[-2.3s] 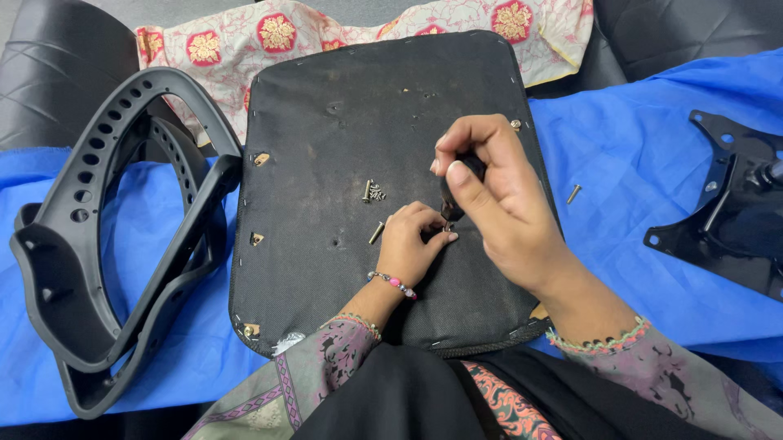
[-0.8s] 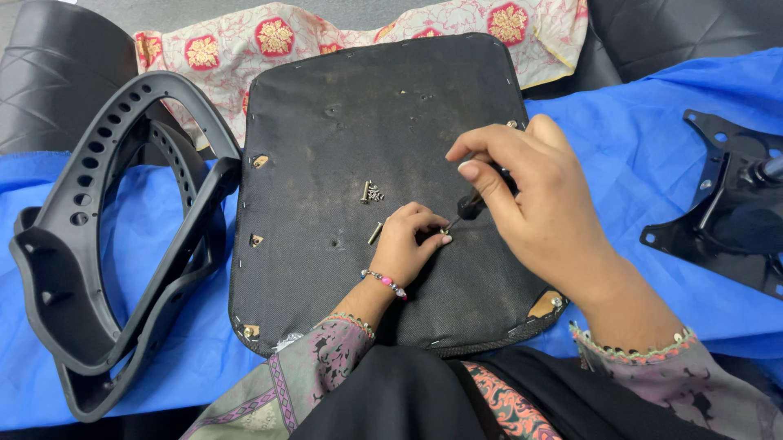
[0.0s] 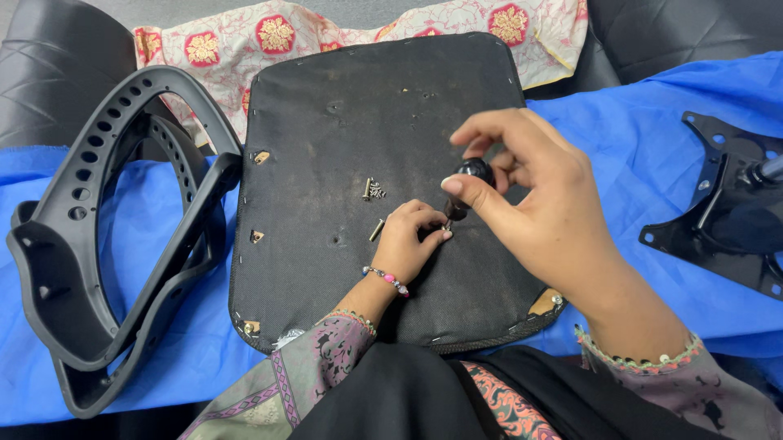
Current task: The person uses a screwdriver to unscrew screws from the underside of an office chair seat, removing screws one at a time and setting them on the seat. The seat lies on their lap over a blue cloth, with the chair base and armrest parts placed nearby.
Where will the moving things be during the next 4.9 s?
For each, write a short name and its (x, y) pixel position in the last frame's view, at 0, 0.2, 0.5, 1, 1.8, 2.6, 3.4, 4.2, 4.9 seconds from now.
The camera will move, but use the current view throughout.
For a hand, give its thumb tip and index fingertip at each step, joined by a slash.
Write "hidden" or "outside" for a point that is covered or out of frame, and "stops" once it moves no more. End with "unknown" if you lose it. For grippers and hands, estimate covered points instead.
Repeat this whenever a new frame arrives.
black-handled screwdriver: (465, 192) (467, 182) (475, 187) (477, 188) (483, 194) (476, 182) (471, 187) (463, 186) (465, 177)
right hand: (448, 186)/(462, 144) (486, 167)/(469, 142) (496, 156)/(478, 136) (469, 155)/(492, 139) (487, 151)/(504, 148) (491, 130)/(482, 130) (462, 186)/(474, 157) (450, 184)/(461, 152) (470, 171)/(457, 137)

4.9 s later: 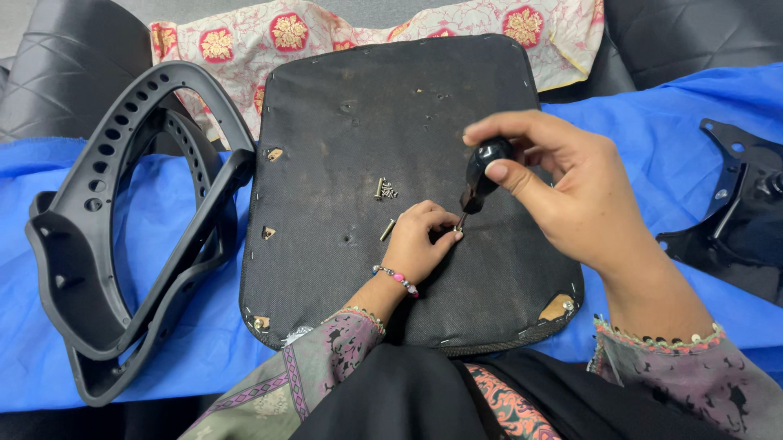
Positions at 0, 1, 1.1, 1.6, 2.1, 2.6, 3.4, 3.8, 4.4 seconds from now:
black-handled screwdriver: (481, 177) (492, 197) (498, 201) (498, 197) (492, 200) (483, 192) (478, 193) (473, 187) (464, 196)
right hand: (486, 171)/(473, 136) (485, 163)/(510, 148) (482, 179)/(515, 158) (519, 179)/(496, 162) (499, 158)/(527, 151) (478, 179)/(492, 157) (454, 178)/(476, 157) (454, 188)/(483, 137) (444, 164)/(459, 167)

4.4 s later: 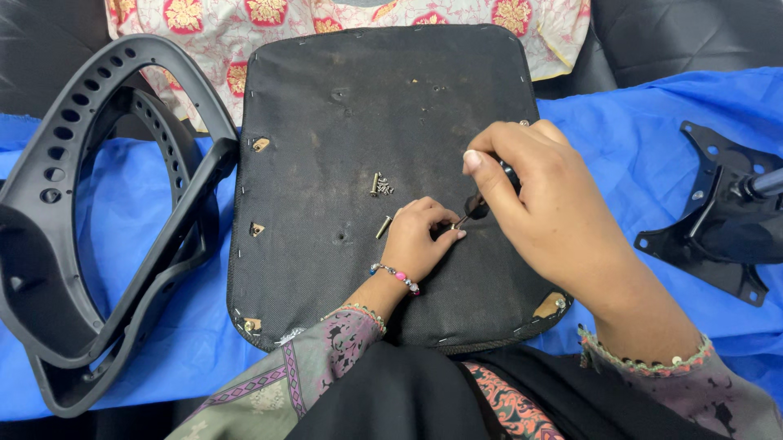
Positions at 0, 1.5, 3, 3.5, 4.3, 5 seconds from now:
black-handled screwdriver: (487, 196) (488, 194) (483, 188) (486, 183) (477, 203) (475, 175)
right hand: (469, 162)/(481, 165) (466, 183)/(507, 174) (456, 197)/(470, 145) (465, 154)/(489, 147) (460, 158)/(455, 154) (448, 179)/(484, 133)

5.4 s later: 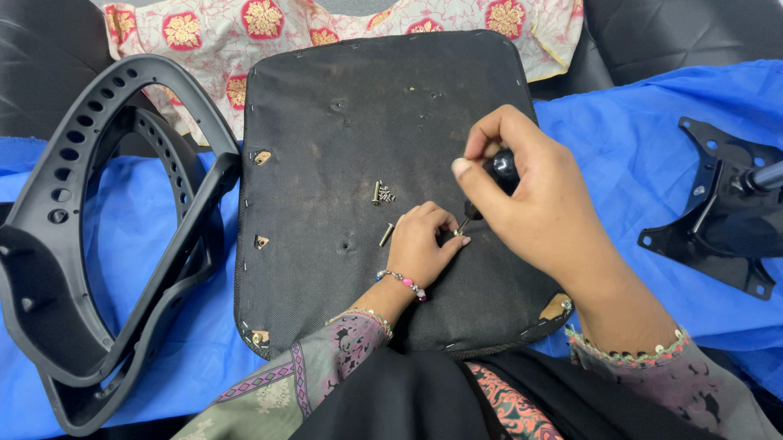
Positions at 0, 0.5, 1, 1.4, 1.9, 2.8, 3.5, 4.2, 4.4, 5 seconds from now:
black-handled screwdriver: (488, 187) (484, 193) (485, 187) (484, 195) (499, 196) (492, 188) (487, 207) (492, 181) (486, 191) (496, 191)
right hand: (460, 163)/(475, 154) (469, 167)/(492, 138) (479, 194)/(478, 168) (460, 179)/(475, 166) (476, 181)/(489, 145) (476, 192)/(509, 123) (463, 179)/(462, 162) (485, 179)/(493, 149) (471, 193)/(475, 180) (470, 181)/(501, 148)

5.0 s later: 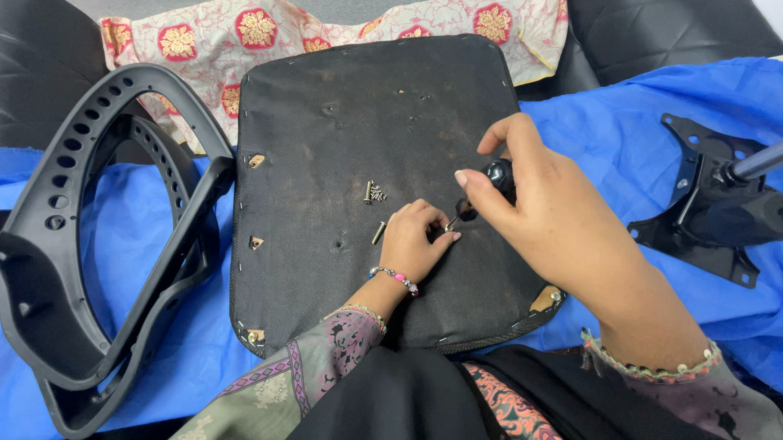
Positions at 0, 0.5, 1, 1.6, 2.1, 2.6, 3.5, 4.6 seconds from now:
right hand: (461, 178)/(490, 146) (461, 190)/(475, 184) (490, 166)/(487, 135) (480, 166)/(497, 143) (482, 209)/(478, 180) (466, 187)/(488, 147) (466, 180)/(480, 155) (466, 170)/(496, 140)

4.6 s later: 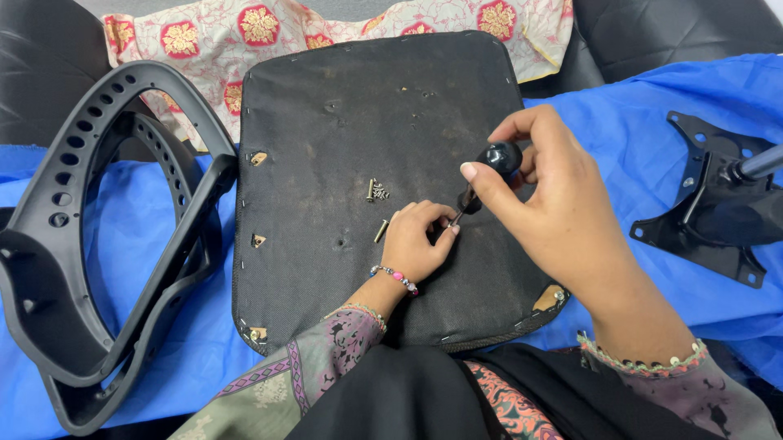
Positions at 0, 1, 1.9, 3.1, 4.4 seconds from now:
black-handled screwdriver: (486, 177) (484, 183) (482, 183) (489, 193) (487, 204)
right hand: (470, 170)/(500, 139) (469, 174)/(485, 151) (495, 159)/(495, 142) (480, 172)/(497, 172) (502, 158)/(502, 152)

